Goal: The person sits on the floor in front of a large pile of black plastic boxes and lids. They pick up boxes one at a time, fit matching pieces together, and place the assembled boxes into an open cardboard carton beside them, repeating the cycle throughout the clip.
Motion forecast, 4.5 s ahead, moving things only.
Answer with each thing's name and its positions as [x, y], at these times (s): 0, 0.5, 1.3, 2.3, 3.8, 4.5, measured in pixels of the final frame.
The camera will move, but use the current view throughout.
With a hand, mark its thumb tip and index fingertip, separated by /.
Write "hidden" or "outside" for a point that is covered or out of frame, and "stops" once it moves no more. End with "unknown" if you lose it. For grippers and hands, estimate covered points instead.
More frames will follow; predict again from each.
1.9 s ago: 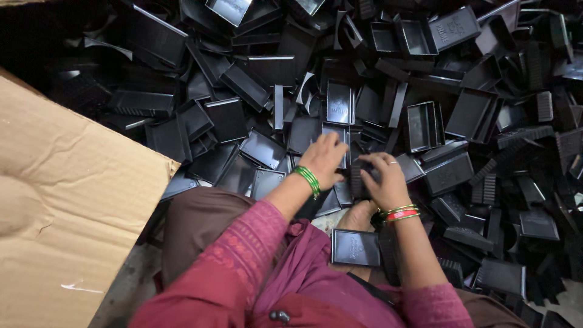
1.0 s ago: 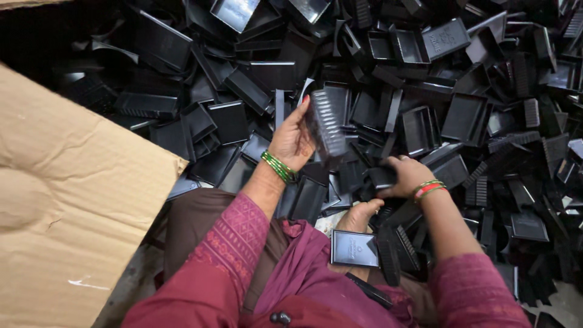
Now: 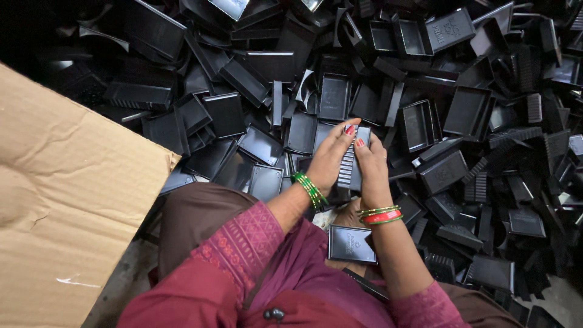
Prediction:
black ribbed plastic box half: [348, 164] [350, 168] [344, 169] [376, 246] [375, 250] hidden
black plastic lid: [362, 150] [363, 154] [359, 163] [380, 244] [376, 247] hidden
left hand: [349, 134]/[360, 124] [355, 133]/[361, 115] [348, 136]/[357, 120] [358, 200]/[352, 179] [356, 137]/[354, 135] [355, 142]/[345, 129]
right hand: [360, 144]/[357, 131] [364, 147]/[361, 127] [358, 150]/[356, 124] [377, 214]/[379, 208] [366, 149]/[381, 134] [363, 149]/[371, 125]

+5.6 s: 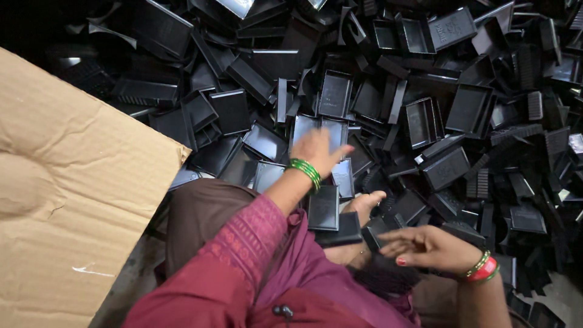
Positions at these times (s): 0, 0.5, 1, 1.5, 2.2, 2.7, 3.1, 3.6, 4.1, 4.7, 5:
black plastic box half: [335, 94] [335, 94] [335, 94] [335, 94] [354, 93] [345, 159] [342, 160] [361, 173] [316, 203] stops
black plastic lid: hidden hidden hidden [353, 172] [417, 151] [375, 180] [352, 162] [366, 174] [316, 201] stops
black embossed box half: hidden hidden hidden hidden hidden hidden hidden hidden hidden [387, 138] [341, 129]
left hand: [351, 151]/[326, 144] [310, 131]/[310, 130] [330, 144]/[304, 119] [345, 120]/[325, 97] [350, 118]/[337, 79] [338, 144]/[347, 131] [325, 134]/[348, 138] [363, 164]/[355, 163] [311, 136]/[315, 129] [330, 114]/[325, 115] [319, 111]/[326, 122]
right hand: [399, 254]/[382, 233] [333, 135]/[355, 127] [410, 133]/[416, 138] [342, 183]/[351, 165] [393, 165]/[411, 139] [349, 164]/[360, 130] [339, 153]/[353, 129] [379, 147]/[374, 155] [392, 161]/[395, 152] [414, 134]/[419, 118] [362, 132]/[355, 125]

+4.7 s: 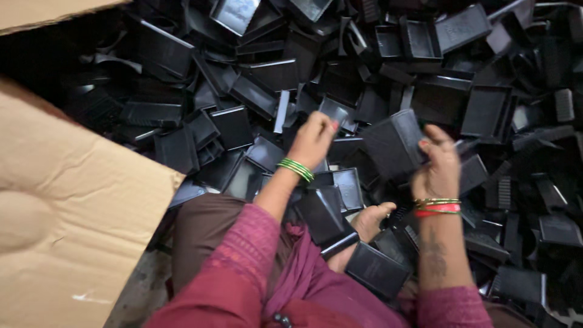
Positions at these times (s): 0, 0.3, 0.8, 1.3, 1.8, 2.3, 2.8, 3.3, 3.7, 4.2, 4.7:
black embossed box half: [396, 146] [347, 139] [349, 142] [352, 143] [384, 132] [345, 153] [353, 150] [341, 145] [342, 168] [321, 242] [321, 242]
glossy black plastic lid: hidden hidden [308, 131] [321, 147] [325, 138] [335, 155] [331, 152] [335, 148] [340, 168] [321, 242] [321, 242]
left hand: [335, 124]/[331, 124] [324, 120]/[332, 131] [329, 119]/[314, 126] [345, 129]/[347, 128] [343, 128]/[317, 118] [343, 126]/[356, 131] [342, 121]/[350, 137] [338, 128]/[347, 129] [353, 134]/[330, 148] [339, 166]/[326, 130] [347, 160]/[330, 131]
right hand: [425, 141]/[430, 124] [370, 140]/[362, 133] [379, 139]/[386, 128] [358, 149]/[362, 126] [383, 140]/[395, 124] [373, 138]/[361, 125] [362, 141]/[363, 125] [348, 149]/[351, 128] [356, 167]/[353, 154] [370, 198]/[363, 180] [363, 159]/[372, 152]

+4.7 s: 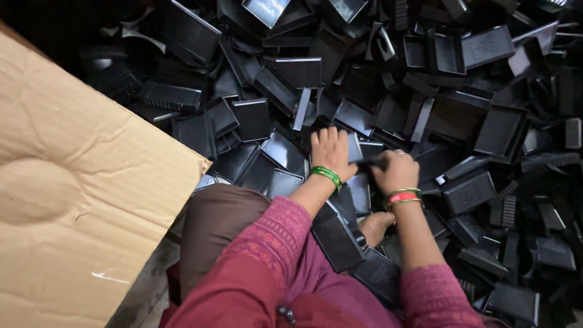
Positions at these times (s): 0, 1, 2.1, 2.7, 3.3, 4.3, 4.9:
black ribbed plastic box: hidden [345, 116] [374, 150] [384, 164] [341, 259] stops
black ribbed plastic box: hidden hidden hidden hidden hidden [358, 133] [388, 145]
left hand: [356, 164]/[343, 134] [345, 102]/[348, 103] [372, 131]/[373, 122] [389, 148]/[379, 145] [328, 148]/[339, 137] [349, 164]/[343, 131] [372, 158]/[378, 134]
right hand: [371, 165]/[381, 159] [348, 167]/[353, 142] [394, 127]/[377, 122] [416, 135]/[390, 140] [356, 208]/[353, 205] [356, 156]/[363, 121] [391, 148]/[399, 112]

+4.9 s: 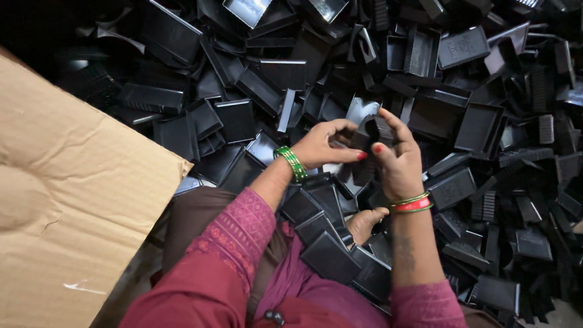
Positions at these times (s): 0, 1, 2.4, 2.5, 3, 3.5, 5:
black ribbed plastic box: [372, 144] [350, 149] [321, 258] stops
black ribbed plastic box: hidden hidden [381, 172] [400, 177] [345, 160] [337, 158] [353, 278]
left hand: [357, 157]/[363, 133] [361, 124]/[332, 135] [351, 137]/[347, 137] [360, 134]/[350, 133] [311, 108]/[334, 120] [310, 108]/[339, 124] [329, 131]/[314, 135]
right hand: [375, 146]/[382, 111] [357, 153]/[369, 153] [372, 192]/[386, 154] [387, 187]/[406, 152] [333, 177]/[356, 137] [339, 166]/[349, 135] [349, 126]/[360, 110]

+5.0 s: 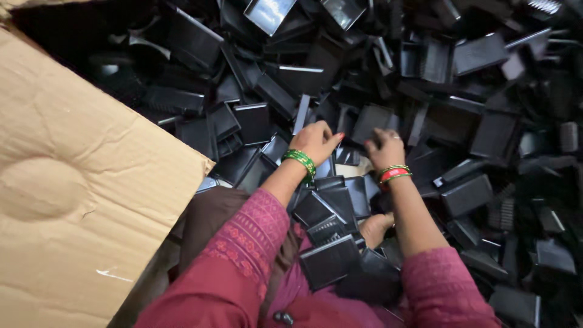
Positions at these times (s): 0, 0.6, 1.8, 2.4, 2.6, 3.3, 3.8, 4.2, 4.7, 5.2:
black embossed box half: hidden [475, 186] [365, 150] [362, 153] [380, 149] [357, 186] [307, 273] stops
black plastic lid: hidden [351, 142] [354, 154] [355, 155] [376, 149] [357, 186] [307, 274] stops
black ribbed plastic box half: hidden hidden [458, 197] [458, 197] [458, 197] [458, 197] [460, 201] [403, 148] [317, 117] [338, 128]
black plastic lid: hidden hidden hidden hidden hidden hidden hidden hidden [341, 151] [351, 139]
left hand: [343, 136]/[328, 139] [365, 125]/[362, 132] [352, 120]/[366, 132] [335, 116]/[371, 131] [364, 120]/[376, 135] [368, 130]/[348, 156] [373, 175]/[357, 174] [387, 187]/[373, 129] [313, 95]/[317, 90] [333, 105]/[339, 107]
right hand: [363, 131]/[374, 115] [448, 173]/[490, 172] [356, 171]/[377, 129] [361, 165]/[377, 130] [397, 157]/[393, 129] [363, 210]/[374, 182] [448, 197]/[475, 177] [403, 164]/[415, 159] [346, 152]/[350, 128] [356, 130]/[352, 111]

